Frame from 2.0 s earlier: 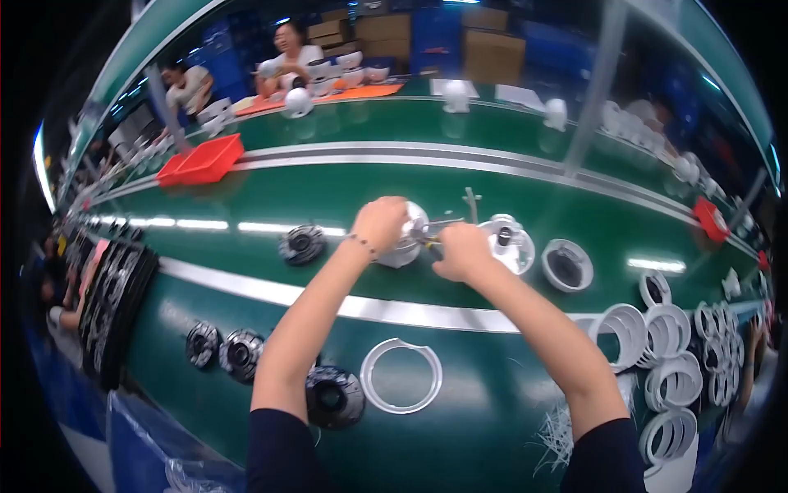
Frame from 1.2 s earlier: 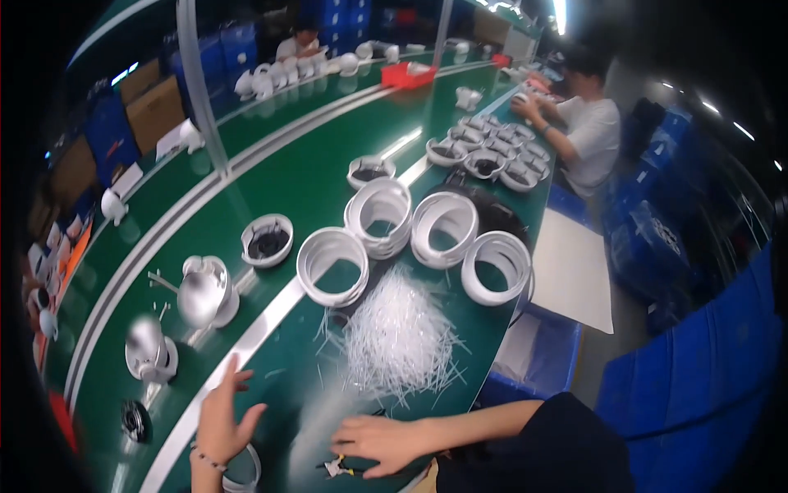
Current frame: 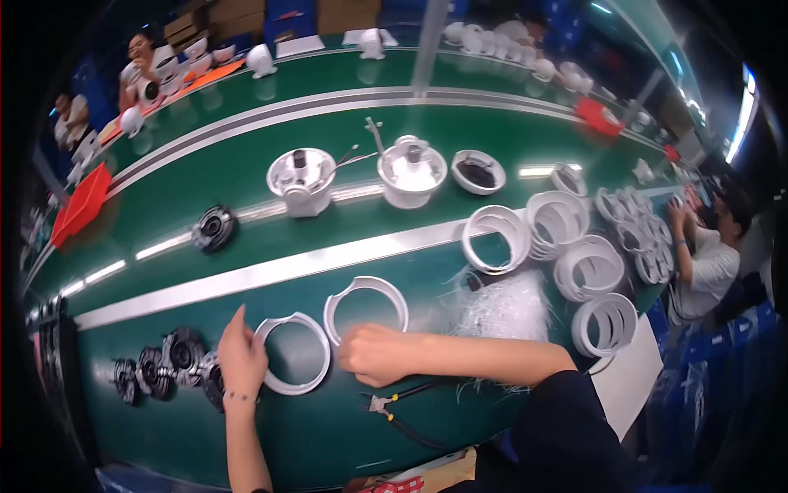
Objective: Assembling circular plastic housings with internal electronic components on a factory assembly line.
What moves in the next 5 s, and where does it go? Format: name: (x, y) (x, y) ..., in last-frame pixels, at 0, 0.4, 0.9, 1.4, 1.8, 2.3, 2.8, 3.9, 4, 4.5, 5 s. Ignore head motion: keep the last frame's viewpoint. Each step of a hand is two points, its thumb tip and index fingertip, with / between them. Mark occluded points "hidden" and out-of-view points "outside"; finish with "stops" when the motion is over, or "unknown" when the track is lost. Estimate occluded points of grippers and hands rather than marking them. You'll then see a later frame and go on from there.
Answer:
white plastic housing ring: (292, 354) (250, 324) (275, 347) (287, 348) stops
white plastic housing ring: (366, 316) (366, 310) (345, 289) (343, 267) (335, 229) (334, 226) (287, 279) (295, 282) (295, 283) stops
black disc with circuit board: (214, 228) (214, 228) (214, 228) (253, 222) (283, 231) (277, 230) (272, 285) (285, 290) (286, 291) (286, 294) (297, 291)
left hand: (257, 339)/(242, 311) (247, 363)/(218, 320) (284, 366)/(257, 330) (238, 218)/(220, 216) (273, 245)/(252, 234) (266, 230)/(259, 225) (204, 282)/(263, 247) (229, 268)/(275, 250) (229, 269)/(276, 252) (234, 265)/(273, 252) (226, 267)/(284, 247)
right hand: (363, 371)/(357, 364) (369, 345)/(362, 265) (332, 336)/(353, 240) (328, 306)/(354, 220) (336, 211)/(327, 216) (337, 223)/(337, 206) (280, 333)/(293, 221) (283, 332)/(294, 230) (287, 332)/(291, 230) stops

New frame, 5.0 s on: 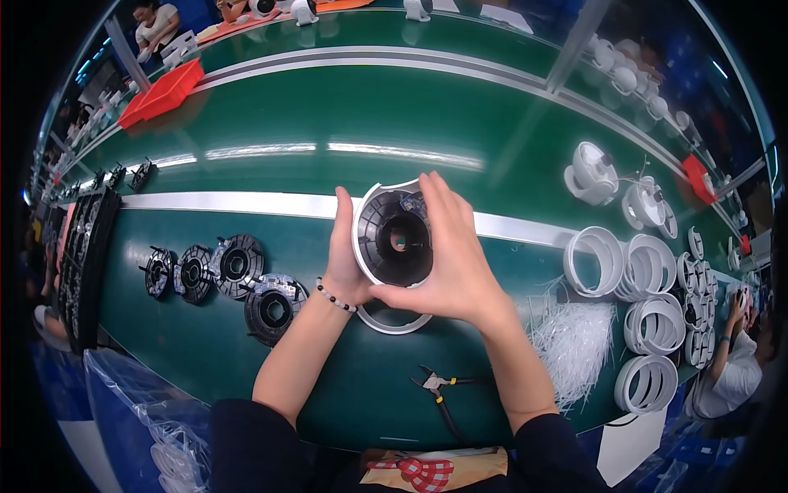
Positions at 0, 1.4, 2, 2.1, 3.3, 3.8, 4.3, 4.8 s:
white plastic housing ring: (394, 307) (401, 297) (444, 235) (451, 234) (402, 257) (399, 262) (395, 263) (444, 235)
white plastic housing ring: (396, 235) (440, 159) stops
black disc with circuit board: (398, 239) (438, 161) stops
black disc with circuit board: (275, 309) (262, 321) (410, 231) (419, 231) (398, 261) (394, 265) (396, 266) (450, 240)
left hand: (339, 188)/(414, 192) (283, 299)/(293, 264) (399, 250)/(401, 216) (390, 248)/(407, 219) (358, 226)/(407, 224) (348, 225)/(409, 224) (341, 226)/(411, 227) (377, 202)/(412, 197)
right hand: (388, 286)/(428, 179) (412, 325)/(420, 242) (416, 263)/(473, 205) (416, 267)/(478, 200) (383, 296)/(444, 209) (393, 314)/(428, 208) (386, 307)/(430, 211) (398, 284)/(464, 204)

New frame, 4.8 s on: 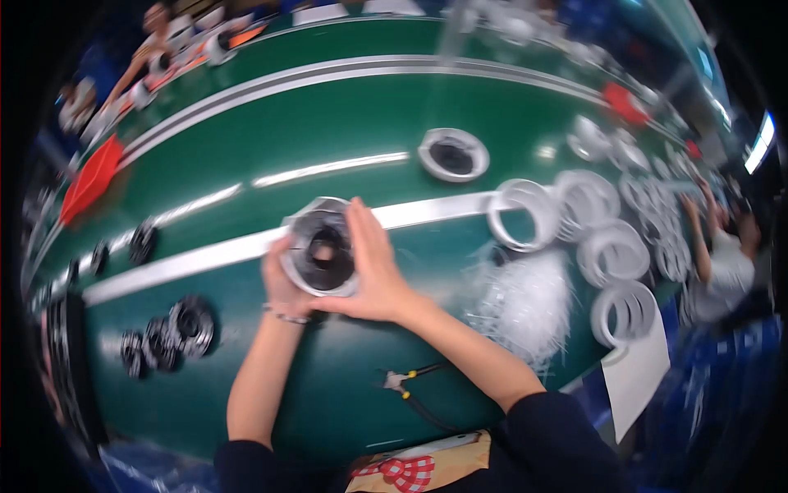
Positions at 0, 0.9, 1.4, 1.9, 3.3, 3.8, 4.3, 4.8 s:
white plastic housing ring: (320, 248) (475, 159) stops
white plastic housing ring: (522, 214) (460, 204) (347, 283) (340, 241) (291, 275) (290, 272) (282, 282) (276, 283)
black disc with circuit board: (323, 251) (474, 161) stops
black disc with circuit board: (192, 324) (186, 332) (237, 251) (272, 243) (284, 282) (284, 280) (283, 287) (276, 287)
left hand: (278, 232)/(310, 216) (190, 315)/(187, 280) (240, 254)/(234, 244) (295, 266)/(275, 234) (250, 262)/(306, 241) (256, 261)/(305, 239) (259, 256)/(309, 237) (258, 262)/(307, 237)
right hand: (319, 301)/(353, 207) (495, 168)/(491, 162) (368, 294)/(372, 226) (340, 261)/(371, 200) (302, 317)/(335, 216) (301, 314)/(334, 217) (309, 327)/(325, 219) (290, 315)/(333, 225)

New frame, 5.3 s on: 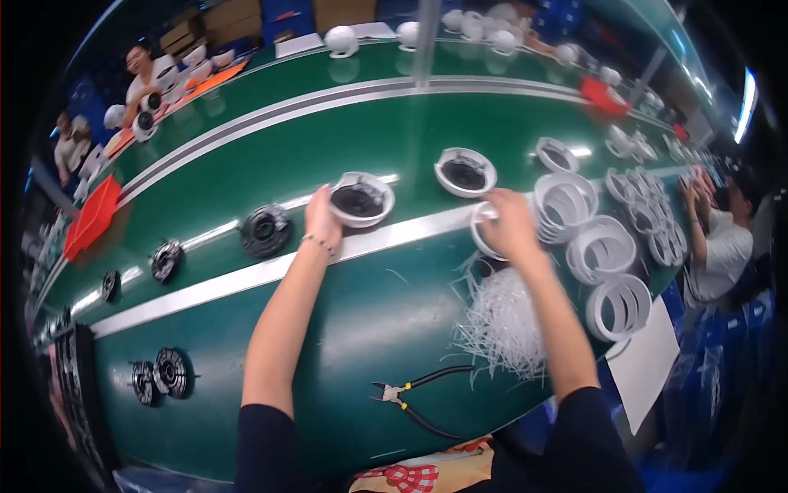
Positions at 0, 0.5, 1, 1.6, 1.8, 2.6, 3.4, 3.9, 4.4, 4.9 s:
white plastic housing ring: (361, 200) (572, 164) stops
white plastic housing ring: (495, 230) (510, 241) (373, 303) (341, 301) (334, 255) (276, 305) (287, 296) (283, 312) (304, 317) (336, 310)
black disc with circuit board: (358, 201) (571, 165) stops
black disc with circuit board: (265, 230) (298, 222) (280, 241) (282, 259) (296, 269) (287, 304) (288, 302) (293, 310) (310, 315) (332, 307)
left hand: (332, 186)/(339, 183) (289, 215)/(274, 198) (263, 261)/(245, 248) (280, 279)/(250, 257) (288, 282)/(273, 260) (268, 277)/(309, 263) (275, 273)/(320, 260) (271, 275)/(327, 266) (294, 280)/(337, 273) (317, 303)/(356, 261)
right hand: (488, 218)/(486, 196) (526, 208)/(518, 196) (419, 295)/(406, 242) (376, 331)/(365, 241) (356, 295)/(379, 203) (321, 340)/(310, 244) (340, 343)/(329, 238) (343, 350)/(314, 260) (362, 353)/(316, 270) (392, 255)/(375, 239)

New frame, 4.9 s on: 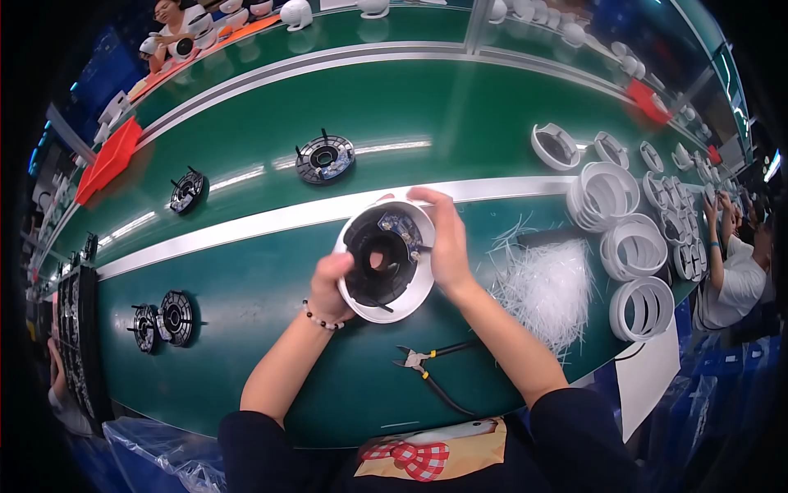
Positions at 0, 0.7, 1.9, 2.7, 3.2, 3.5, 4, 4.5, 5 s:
white plastic housing ring: (387, 260) (462, 152) (542, 138) stops
white plastic housing ring: (609, 191) (642, 203) (413, 246) (355, 206) (356, 223) (353, 225) (350, 213) (375, 212) (363, 224)
black disc with circuit board: (380, 256) (457, 154) (540, 139) stops
black disc with circuit board: (325, 159) (325, 159) (348, 189) (363, 220) (364, 228) (365, 230) (329, 222) (371, 223) (372, 229)
left hand: (351, 253)/(396, 212) (412, 129)/(419, 144) (331, 186)/(325, 175) (307, 196)/(366, 187) (315, 200)/(370, 189) (305, 205)/(365, 192) (290, 204)/(335, 187) (318, 205)/(358, 190) (314, 200)/(376, 185)
right hand: (438, 209)/(418, 191) (575, 178)/(584, 169) (421, 291)/(403, 236) (347, 246)/(401, 161) (342, 276)/(390, 175) (357, 286)/(363, 175) (332, 261)/(378, 163) (356, 266)/(399, 162) (358, 275)/(389, 169)

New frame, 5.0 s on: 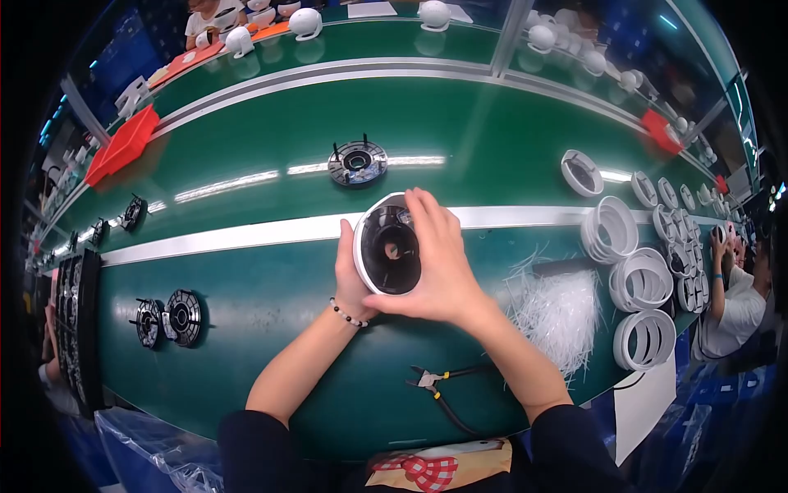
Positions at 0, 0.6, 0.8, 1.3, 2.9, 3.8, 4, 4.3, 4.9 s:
white plastic housing ring: (390, 245) (370, 243) (368, 226) (276, 174) (390, 161) stops
white plastic housing ring: (613, 226) (613, 226) (613, 226) (600, 218) (441, 231) (387, 246) (383, 249) (382, 254) (365, 256)
black disc with circuit board: (392, 249) (369, 246) (380, 232) (276, 176) (387, 162) stops
black disc with circuit board: (357, 163) (357, 163) (357, 163) (357, 163) (375, 225) (376, 253) (373, 253) (371, 255) (360, 257)
left hand: (340, 217)/(402, 207) (328, 229)/(382, 210) (323, 214)/(356, 200) (257, 160)/(257, 156) (360, 241)/(320, 206) (339, 237)/(383, 226) (330, 226)/(383, 222) (333, 228)/(383, 220) (311, 227)/(380, 224)
right hand: (379, 295)/(418, 193) (343, 280)/(410, 197) (351, 268)/(405, 191) (622, 212)/(621, 200) (423, 277)/(489, 191) (367, 298)/(439, 203) (367, 300)/(433, 202) (370, 306)/(424, 206) (356, 308)/(400, 203)

